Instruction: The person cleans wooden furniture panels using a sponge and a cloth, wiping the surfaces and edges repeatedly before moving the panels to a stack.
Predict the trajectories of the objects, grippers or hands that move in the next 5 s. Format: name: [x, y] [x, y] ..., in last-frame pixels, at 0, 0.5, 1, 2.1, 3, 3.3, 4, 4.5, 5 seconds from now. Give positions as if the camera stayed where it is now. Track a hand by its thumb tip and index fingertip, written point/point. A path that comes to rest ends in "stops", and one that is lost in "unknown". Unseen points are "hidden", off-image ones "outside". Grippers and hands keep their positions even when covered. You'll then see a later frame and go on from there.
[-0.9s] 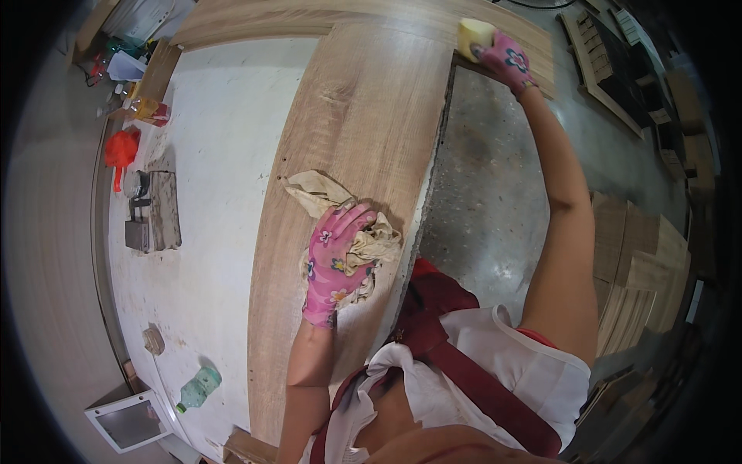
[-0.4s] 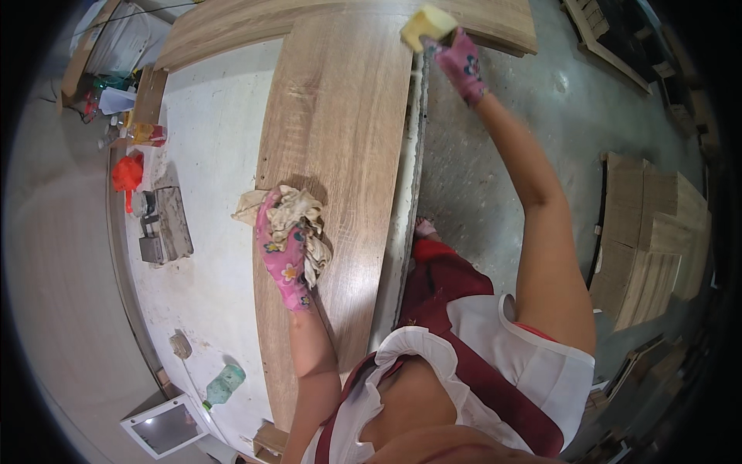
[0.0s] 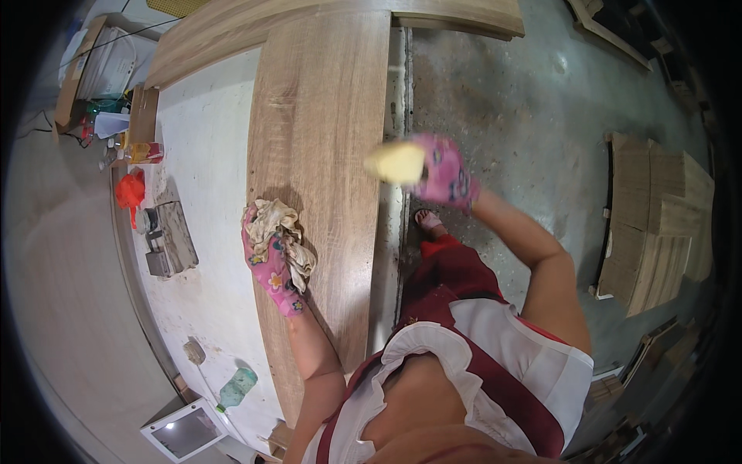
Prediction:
yellow sponge: [397, 162] [403, 24] [394, 277] [377, 325] [391, 253] [385, 330] [374, 399] [365, 419] [363, 422]
stained beige cloth: [282, 238] [283, 235] [280, 228] [287, 381] [288, 385] [288, 384] [300, 410] [313, 413] [310, 419]
long wood-grain panel: [318, 191] [325, 182] [319, 224] [327, 302] [330, 308] [330, 312] [330, 337] [322, 385] [328, 378]
left hand: [275, 223]/[254, 206] [277, 228]/[256, 207] [270, 224]/[252, 209] [283, 380]/[264, 374] [285, 385]/[265, 379] [284, 384]/[266, 378] [293, 409]/[277, 408] [295, 410]/[279, 410] [297, 418]/[279, 416]
right hand: [402, 176]/[401, 133] [400, 17]/[418, 15] [398, 289]/[385, 251] [381, 330]/[378, 300] [396, 267]/[398, 240] [386, 343]/[382, 321] [385, 399]/[365, 390] [377, 413]/[355, 418] [372, 417]/[357, 419]

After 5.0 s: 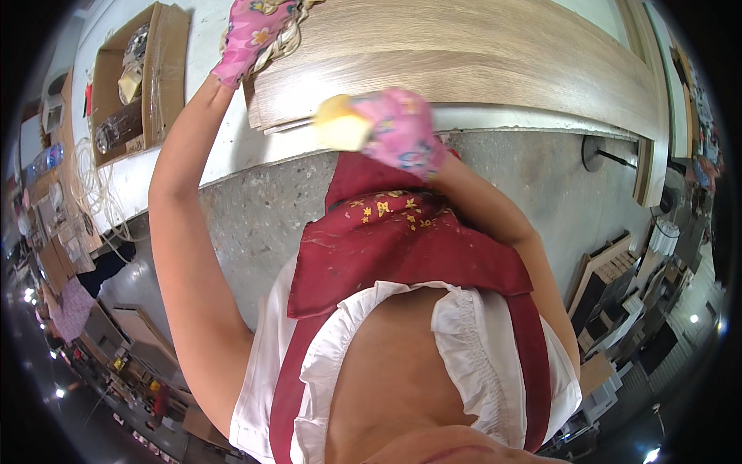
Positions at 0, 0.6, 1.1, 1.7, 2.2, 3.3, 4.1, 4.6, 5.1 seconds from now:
yellow sponge: [342, 124] [393, 111] [626, 130] [611, 187] [588, 201] [636, 86] [634, 89] [639, 98] [637, 149]
stained beige cloth: [282, 32] [323, 56] [494, 102] [639, 134] [642, 130] [331, 84] [238, 49] [571, 21] [641, 112]
long wood-grain panel: [452, 52] [442, 41] stops
left hand: [283, 9]/outside [323, 61]/[338, 23] [482, 123]/[522, 110] [632, 147]/[652, 147] [645, 143]/[659, 140] [334, 113]/[343, 88] [254, 35]/[239, 16] [574, 28]/[587, 17] [643, 128]/[651, 127]
right hand: [357, 136]/[358, 110] [403, 133]/[425, 102] [616, 132]/[631, 141] [607, 185]/[611, 193] [586, 200]/[589, 205] [630, 87]/[636, 87] [629, 89]/[634, 88] [634, 102]/[641, 101] [639, 156]/[636, 140]

